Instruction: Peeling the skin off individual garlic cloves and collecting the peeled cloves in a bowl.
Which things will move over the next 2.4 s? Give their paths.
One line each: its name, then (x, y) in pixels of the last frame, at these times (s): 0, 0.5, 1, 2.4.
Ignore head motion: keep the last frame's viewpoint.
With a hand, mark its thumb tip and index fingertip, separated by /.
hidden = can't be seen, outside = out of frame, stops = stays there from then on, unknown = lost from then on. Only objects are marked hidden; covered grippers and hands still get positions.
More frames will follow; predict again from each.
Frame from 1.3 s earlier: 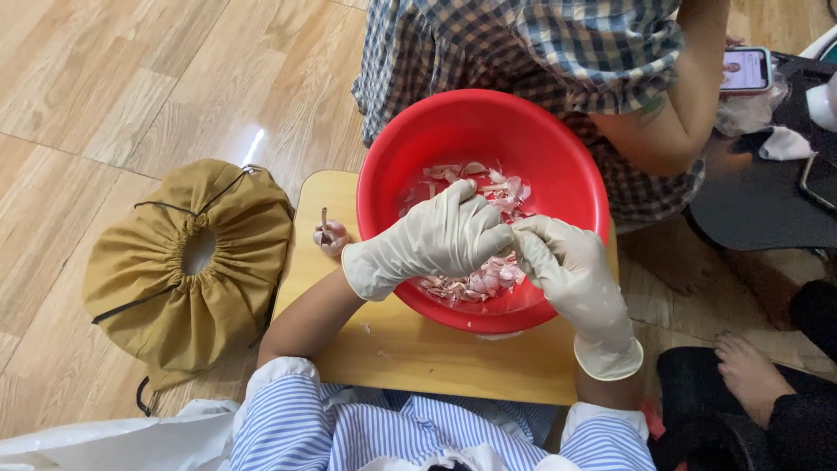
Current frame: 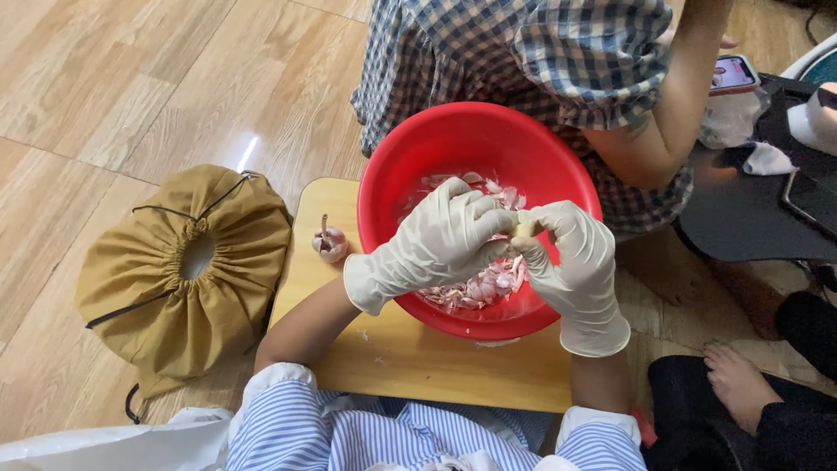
pale garlic clove: (522, 229) (517, 224) (539, 225) (638, 284)
left hand: (517, 244)/(509, 223) (512, 238)/(497, 231) (494, 231)/(503, 221) (462, 245)/(462, 256)
right hand: (503, 241)/(521, 220) (511, 229)/(515, 228) (540, 225)/(541, 224) (643, 291)/(635, 284)

